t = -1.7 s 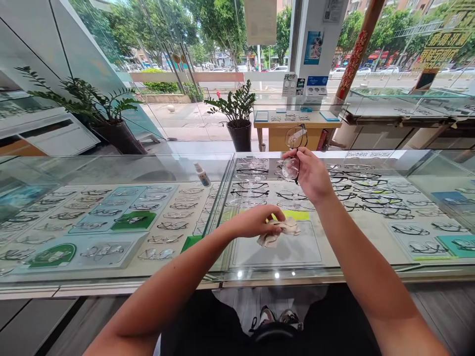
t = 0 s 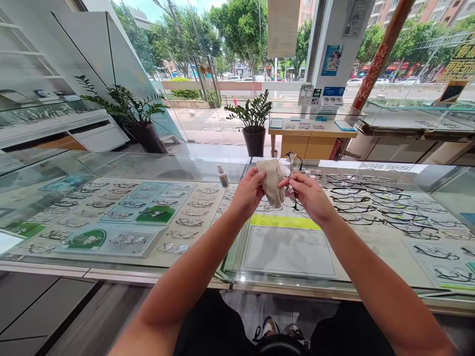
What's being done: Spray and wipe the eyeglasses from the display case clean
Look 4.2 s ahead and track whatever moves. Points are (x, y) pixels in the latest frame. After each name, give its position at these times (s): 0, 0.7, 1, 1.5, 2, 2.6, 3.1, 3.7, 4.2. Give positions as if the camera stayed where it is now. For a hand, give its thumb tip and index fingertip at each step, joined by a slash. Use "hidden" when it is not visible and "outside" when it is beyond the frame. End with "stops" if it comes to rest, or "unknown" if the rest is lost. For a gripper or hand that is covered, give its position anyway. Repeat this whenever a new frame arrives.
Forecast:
black-framed eyeglasses: (294, 179) (283, 182) (281, 183) (280, 186) (280, 186) (281, 189) (279, 189) (279, 184) (281, 192)
beige cleaning cloth: (272, 180) (271, 185) (273, 186) (276, 183) (275, 183) (274, 192) (271, 189) (274, 184) (273, 192)
left hand: (268, 171)/(265, 171) (270, 173)/(264, 177) (279, 179)/(272, 176) (280, 185)/(277, 178) (281, 187)/(277, 182) (274, 179)/(277, 184) (280, 188)/(275, 186) (283, 184)/(278, 181) (269, 174)/(271, 189)
right hand: (289, 180)/(285, 186) (281, 187)/(278, 193) (281, 188)/(278, 195) (280, 190)/(277, 194) (280, 192)/(277, 197) (281, 192)/(278, 199) (279, 193)/(277, 201) (281, 188)/(280, 196) (279, 194)/(277, 206)

